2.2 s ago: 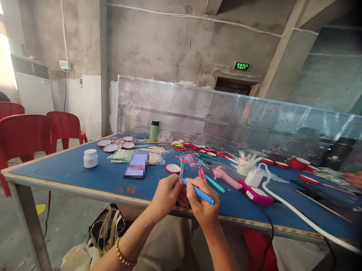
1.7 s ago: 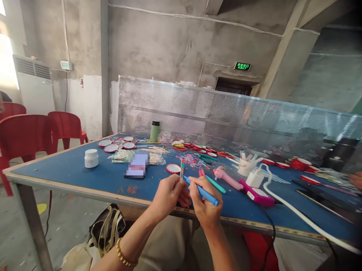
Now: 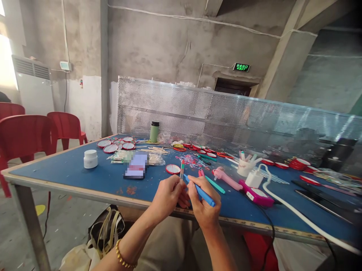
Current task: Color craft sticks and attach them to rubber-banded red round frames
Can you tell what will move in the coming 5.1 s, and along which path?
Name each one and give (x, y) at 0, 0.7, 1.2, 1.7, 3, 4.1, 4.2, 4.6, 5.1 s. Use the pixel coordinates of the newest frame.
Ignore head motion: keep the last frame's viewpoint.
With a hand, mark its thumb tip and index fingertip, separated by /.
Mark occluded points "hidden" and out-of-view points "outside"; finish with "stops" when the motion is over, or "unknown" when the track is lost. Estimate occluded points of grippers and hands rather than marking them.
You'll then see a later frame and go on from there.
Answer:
blue marker: (200, 190) (200, 190) (199, 189) (199, 192) (198, 193) (205, 192) (208, 192) (214, 191) (207, 190)
left hand: (188, 180)/(184, 191) (188, 180)/(185, 191) (189, 180)/(184, 190) (189, 180)/(183, 191) (187, 181)/(182, 191) (189, 180)/(186, 189) (188, 178)/(186, 187) (188, 177)/(187, 183) (191, 183)/(188, 191)
right hand: (192, 182)/(187, 179) (193, 182)/(187, 180) (192, 182)/(188, 180) (191, 183)/(186, 183) (190, 185)/(185, 184) (196, 183)/(192, 181) (199, 182)/(195, 181) (205, 180)/(199, 182) (197, 182)/(193, 180)

